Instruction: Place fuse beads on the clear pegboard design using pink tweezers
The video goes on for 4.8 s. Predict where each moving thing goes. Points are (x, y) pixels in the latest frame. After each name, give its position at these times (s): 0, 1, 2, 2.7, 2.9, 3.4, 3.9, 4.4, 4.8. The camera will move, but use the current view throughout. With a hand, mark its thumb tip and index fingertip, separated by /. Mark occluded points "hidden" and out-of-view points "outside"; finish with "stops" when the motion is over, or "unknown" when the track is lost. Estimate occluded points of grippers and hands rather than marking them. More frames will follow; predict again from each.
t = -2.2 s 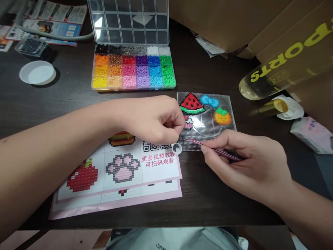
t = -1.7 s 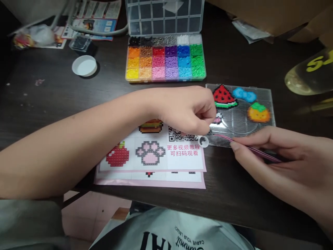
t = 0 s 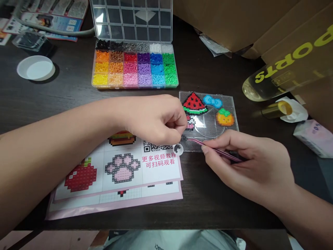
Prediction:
pink tweezers: (217, 151) (217, 159) (216, 166) (217, 165) (217, 164) (217, 163) (216, 161) (211, 163) (212, 163)
left hand: (170, 138)/(166, 148) (172, 138)/(162, 144) (170, 139)/(167, 146) (172, 138)/(161, 143) (172, 139)/(161, 143) (172, 139)/(162, 143) (171, 137)/(167, 148) stops
right hand: (210, 149)/(206, 154) (198, 156)/(200, 147) (209, 160)/(207, 171) (205, 164)/(206, 163) unknown

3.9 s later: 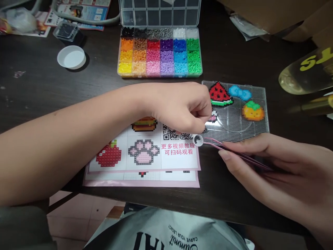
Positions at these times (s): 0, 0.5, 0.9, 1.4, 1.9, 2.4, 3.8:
pink tweezers: (238, 154) (233, 155) (234, 156) (231, 156) stops
right hand: (223, 152)/(221, 147) (222, 150)/(218, 155) (222, 150)/(217, 156) (221, 151)/(214, 155) (221, 154)/(215, 156) stops

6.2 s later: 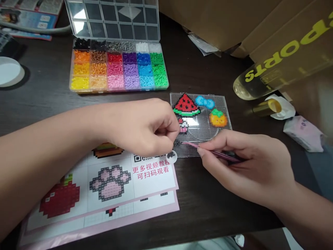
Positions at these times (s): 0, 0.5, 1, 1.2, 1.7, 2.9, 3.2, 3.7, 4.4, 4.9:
pink tweezers: (213, 152) (211, 152) (211, 152) (211, 152) (210, 151) (209, 164) (208, 165) (207, 166) (211, 152) (211, 151)
right hand: (205, 150)/(201, 158) (204, 151)/(200, 160) (203, 152)/(201, 159) (203, 151)/(202, 160) (203, 149)/(200, 159) (198, 161)/(197, 170) (198, 161)/(197, 171) (197, 162)/(196, 173) (203, 149)/(201, 156) (205, 149)/(202, 158)

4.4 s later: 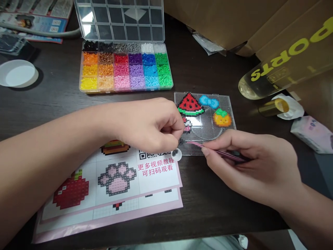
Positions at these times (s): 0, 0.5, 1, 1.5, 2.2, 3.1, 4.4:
pink tweezers: (216, 151) (216, 150) (221, 148) (214, 164) (211, 164) (213, 162) (213, 161)
right hand: (208, 147)/(205, 155) (210, 148)/(207, 157) (212, 146)/(210, 152) (201, 161)/(203, 170) (199, 160)/(199, 168) (198, 159)/(197, 164) (202, 157)/(202, 167)

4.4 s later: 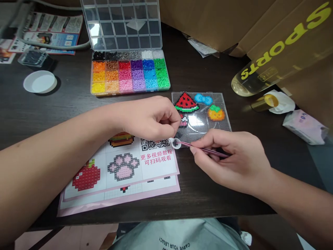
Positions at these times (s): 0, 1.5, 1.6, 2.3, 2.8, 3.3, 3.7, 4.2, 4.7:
pink tweezers: (205, 150) (211, 141) (211, 141) (209, 149) (206, 150) (203, 151) (205, 151) (214, 142) (211, 140)
right hand: (196, 147)/(195, 155) (205, 138)/(201, 145) (204, 139)/(201, 146) (200, 149)/(201, 155) (197, 149)/(197, 155) (197, 151)/(195, 157) (196, 150)/(195, 156) (206, 142)/(205, 148) (205, 139)/(202, 146)

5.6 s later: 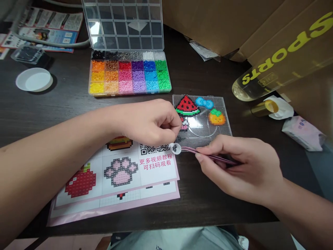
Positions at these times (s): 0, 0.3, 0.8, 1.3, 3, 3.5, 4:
pink tweezers: (210, 156) (206, 155) (204, 155) (210, 156) (184, 210) (180, 220) (177, 227)
left hand: (164, 137)/(165, 149) (164, 137)/(165, 149) (164, 137)/(165, 147) (165, 136)/(165, 147) (171, 135)/(168, 142) (167, 140)/(168, 144) (171, 138)/(168, 144)
right hand: (200, 154)/(202, 160) (197, 153)/(198, 161) (194, 154)/(194, 160) (201, 154)/(201, 161) (185, 218)/(187, 217) unknown

